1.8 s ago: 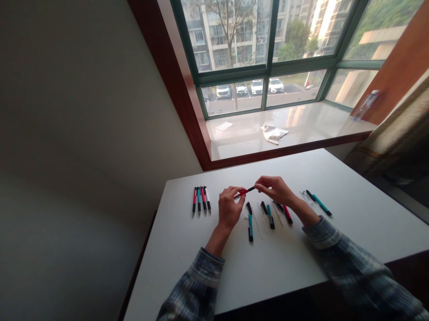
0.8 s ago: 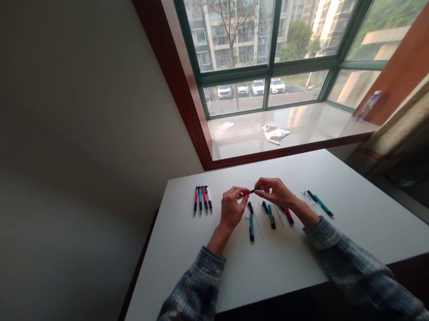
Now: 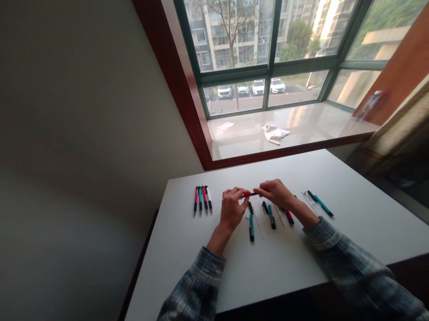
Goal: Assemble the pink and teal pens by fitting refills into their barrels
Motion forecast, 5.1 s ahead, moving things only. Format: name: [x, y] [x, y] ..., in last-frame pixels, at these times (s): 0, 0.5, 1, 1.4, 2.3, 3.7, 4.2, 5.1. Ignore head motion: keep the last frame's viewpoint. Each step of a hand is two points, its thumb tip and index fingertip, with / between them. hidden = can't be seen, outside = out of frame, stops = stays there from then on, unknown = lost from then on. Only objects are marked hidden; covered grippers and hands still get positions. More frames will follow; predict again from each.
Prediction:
pink pen: [247, 194] [240, 201] [228, 216] [221, 204] [208, 199] stops
black pen grip section: [251, 208] [251, 208] [251, 208] [251, 208] [251, 208] [230, 197] [232, 202] [234, 203]
left hand: [249, 196]/[252, 195] [241, 195]/[244, 194] [226, 199]/[232, 193] [199, 195]/[205, 192] [197, 196]/[203, 194] [232, 204]/[227, 200] [233, 206]/[233, 202] [236, 207]/[236, 204]
right hand: [254, 189]/[262, 197] [248, 199]/[254, 206] [235, 221]/[243, 224] [229, 208]/[230, 206] [237, 200]/[235, 195] [244, 205]/[243, 198] [241, 201]/[240, 198] [239, 204]/[239, 205]

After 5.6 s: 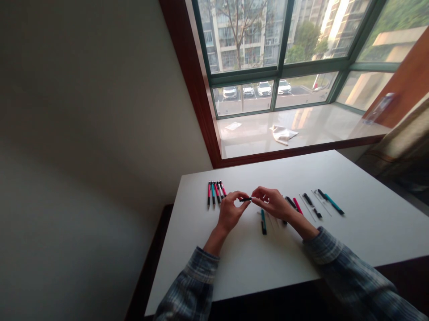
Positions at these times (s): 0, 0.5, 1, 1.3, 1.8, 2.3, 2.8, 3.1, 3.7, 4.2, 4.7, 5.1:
teal pen barrel: [263, 222] [263, 222] [263, 222] [264, 221] [253, 209] [242, 196] [246, 202] stops
black pen grip section: [245, 199] [246, 198] [240, 192] [243, 193] [248, 197] [235, 189] [246, 195] stops
thin pen refill: hidden hidden hidden hidden hidden hidden [275, 218] hidden hidden hidden hidden [271, 197]
thin pen refill: [271, 221] [271, 221] [271, 221] [271, 221] [271, 221] [271, 221] [271, 221] [271, 221] [271, 221] [271, 221] [267, 209] [271, 214]
left hand: [251, 201]/[250, 198] [253, 200]/[251, 198] [244, 192]/[244, 190] [250, 198]/[248, 193] [255, 205]/[256, 201] [242, 193]/[241, 189] [252, 201]/[250, 196] stops
right hand: [253, 199]/[254, 201] [252, 199]/[255, 204] [263, 229]/[256, 202] [267, 234]/[257, 206] [256, 222]/[248, 200] [258, 213]/[254, 212] [256, 191]/[253, 189] [251, 194]/[249, 191] [250, 195]/[248, 193] [269, 211]/[274, 214] [271, 209]/[272, 213] [268, 195]/[269, 195]

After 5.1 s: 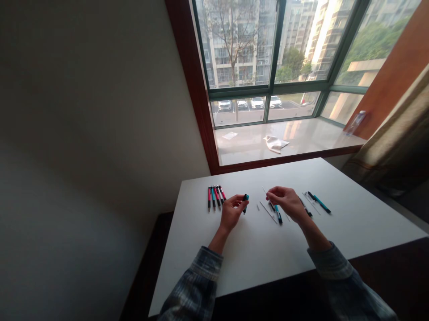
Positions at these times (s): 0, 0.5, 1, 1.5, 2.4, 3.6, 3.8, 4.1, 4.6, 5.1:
black pen grip section: [245, 197] [247, 200] [242, 196] [243, 197] [248, 199] [265, 181] [263, 183] [263, 187] [252, 196] [253, 197]
thin pen refill: [268, 195] [258, 187] [245, 189] [247, 189] [253, 192] [249, 193] [249, 194] [251, 194] hidden hidden
small metal spring: [257, 208] [257, 208] [257, 208] [257, 190] [254, 186] hidden hidden hidden hidden hidden
right hand: [266, 194]/[266, 195] [257, 188]/[257, 186] [257, 202]/[259, 203] [257, 192]/[257, 192] [255, 186]/[256, 181] [264, 184]/[260, 180] [266, 186]/[265, 181] [265, 188]/[263, 185] [259, 194]/[254, 192] [257, 197]/[257, 195]

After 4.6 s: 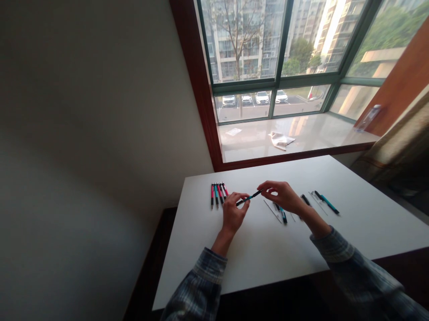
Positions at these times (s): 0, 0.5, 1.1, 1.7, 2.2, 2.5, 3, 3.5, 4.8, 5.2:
teal pen barrel: [245, 200] [246, 201] [247, 201] [248, 201] [249, 202] [251, 201] [241, 196] [231, 193] [233, 188] [233, 188]
black pen grip section: [255, 194] [257, 195] [256, 197] [257, 198] [258, 198] [258, 199] [251, 202] [235, 199] stops
black pen grip section: [277, 206] [277, 206] [277, 206] [277, 206] [277, 206] [277, 206] [277, 206] [277, 206] [277, 200] [260, 201]
left hand: [248, 200]/[250, 197] [250, 201]/[252, 198] [251, 201]/[253, 199] [252, 202]/[254, 200] [252, 202]/[254, 200] [251, 202]/[254, 200] [234, 194]/[237, 187] [224, 193]/[227, 186] [234, 197]/[236, 193] [257, 201]/[254, 194]
right hand: [262, 193]/[258, 190] [260, 195]/[260, 193] [259, 196]/[262, 197] [260, 197]/[262, 197] [261, 197]/[264, 200] [262, 198]/[264, 201] [255, 204]/[251, 203] [237, 201]/[234, 198] [278, 206]/[270, 194] [261, 208]/[253, 192]

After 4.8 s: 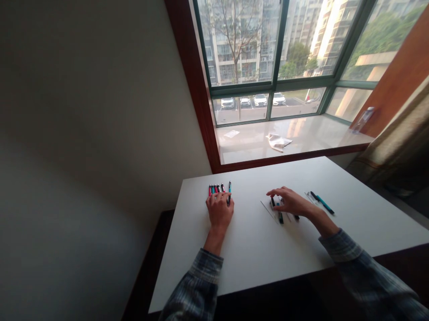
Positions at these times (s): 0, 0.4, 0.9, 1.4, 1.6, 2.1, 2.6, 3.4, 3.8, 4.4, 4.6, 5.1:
teal pen barrel: [280, 215] [280, 215] [280, 215] [280, 215] [280, 215] [280, 215] [280, 215] [280, 215] [276, 207] [256, 204] stops
black pen grip section: [273, 202] [255, 203] [245, 200] [247, 202] [247, 201] [248, 203] [248, 204] [244, 197] [247, 198] [247, 199] [247, 199] [251, 202]
left hand: [231, 199]/[233, 195] [253, 202]/[250, 196] [250, 202]/[248, 200] [249, 203]/[250, 200] [250, 203]/[251, 200] [251, 205]/[252, 201] [251, 205]/[253, 202] [247, 197]/[246, 194] [255, 205]/[254, 200] [254, 203]/[254, 200] [255, 204]/[254, 199] [257, 206]/[257, 202]
right hand: [275, 207]/[266, 195] [257, 210]/[249, 193] [270, 200]/[269, 199] [257, 194]/[255, 194] [255, 198]/[253, 197] [255, 199]/[255, 200] [255, 202]/[257, 205] [282, 221]/[274, 194] [276, 220]/[266, 195] [275, 211]/[272, 205] [276, 215]/[274, 213] [265, 197]/[261, 196]

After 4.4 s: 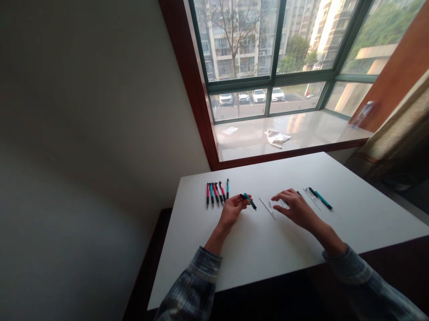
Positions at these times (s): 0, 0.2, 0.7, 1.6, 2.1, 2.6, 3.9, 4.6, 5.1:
teal pen barrel: [251, 202] [252, 203] [250, 204] [246, 199] [239, 198] [242, 200] [246, 204] [251, 199] [251, 199]
thin pen refill: [267, 209] [267, 209] [267, 209] [267, 209] [262, 209] [259, 183] [250, 188] [258, 186] [258, 187]
small metal spring: hidden hidden [269, 206] [269, 206] [269, 206] [269, 206] [260, 181] stops
left hand: [251, 200]/[251, 197] [252, 201]/[251, 196] [254, 203]/[254, 199] [252, 202]/[253, 198] [242, 194]/[241, 189] [249, 200]/[249, 195] [252, 202]/[251, 198] [254, 203]/[254, 202] [254, 204]/[254, 201]
right hand: [273, 208]/[270, 202] [274, 212]/[272, 210] [263, 194]/[258, 193] [264, 194]/[262, 195] [272, 210]/[272, 214] [255, 189]/[256, 189] [261, 185]/[260, 183] [263, 182]/[262, 178] [262, 183]/[261, 179]

